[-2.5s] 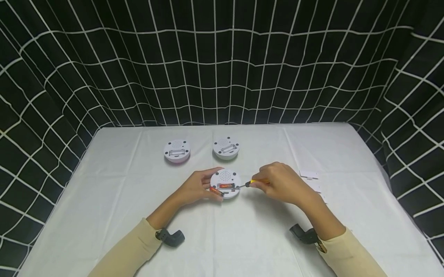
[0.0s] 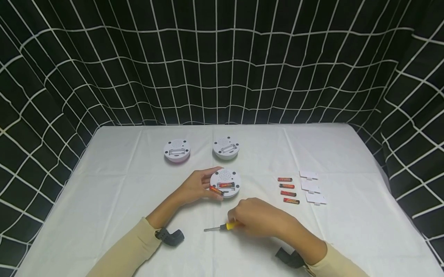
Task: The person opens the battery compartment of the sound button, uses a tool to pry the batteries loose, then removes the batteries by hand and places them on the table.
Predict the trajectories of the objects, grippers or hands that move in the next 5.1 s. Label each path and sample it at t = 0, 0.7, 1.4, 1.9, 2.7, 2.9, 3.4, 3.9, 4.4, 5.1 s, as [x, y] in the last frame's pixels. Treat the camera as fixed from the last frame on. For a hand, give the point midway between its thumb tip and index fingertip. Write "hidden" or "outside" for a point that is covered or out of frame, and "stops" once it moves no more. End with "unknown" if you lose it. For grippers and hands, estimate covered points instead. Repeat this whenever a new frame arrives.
red battery: [216, 191] [216, 191] [216, 191] [216, 190] [217, 190] [224, 189] [252, 191] [278, 204] [288, 208] [290, 209]
right hand: [244, 219] [242, 223] [242, 217] [235, 187] [232, 187] [237, 186] [263, 190] [288, 201] [296, 204] [297, 204]

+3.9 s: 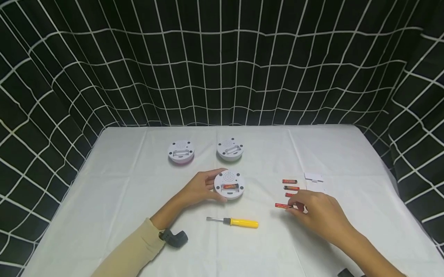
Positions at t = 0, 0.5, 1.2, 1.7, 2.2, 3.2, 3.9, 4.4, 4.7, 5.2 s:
red battery: [282, 206] [293, 210] [295, 212] stops
red battery: [231, 186] [231, 186] [231, 186] [231, 186] [231, 186] [230, 186] [239, 186] [264, 190] [277, 198] [293, 213]
right hand: [293, 203] [301, 206] [302, 207] [303, 207] [281, 189] [243, 183] [252, 182] [275, 188] [287, 195] [302, 208]

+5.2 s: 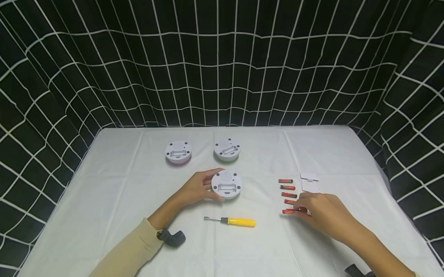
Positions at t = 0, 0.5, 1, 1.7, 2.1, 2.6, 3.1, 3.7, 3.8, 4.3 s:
round white sound button: [226, 185] [226, 185] [226, 184] [226, 185] [227, 184] [227, 184] [234, 179] [256, 155] [260, 151] [266, 145]
red battery: [289, 212] [295, 219] stops
left hand: [233, 180] [233, 180] [233, 180] [232, 179] [232, 179] [233, 178] [238, 174] [258, 154] [262, 151] [269, 146]
right hand: [297, 207] [302, 213] [302, 215] [276, 190] [256, 180] [244, 179] [251, 177] [271, 156] [274, 152] [278, 146]

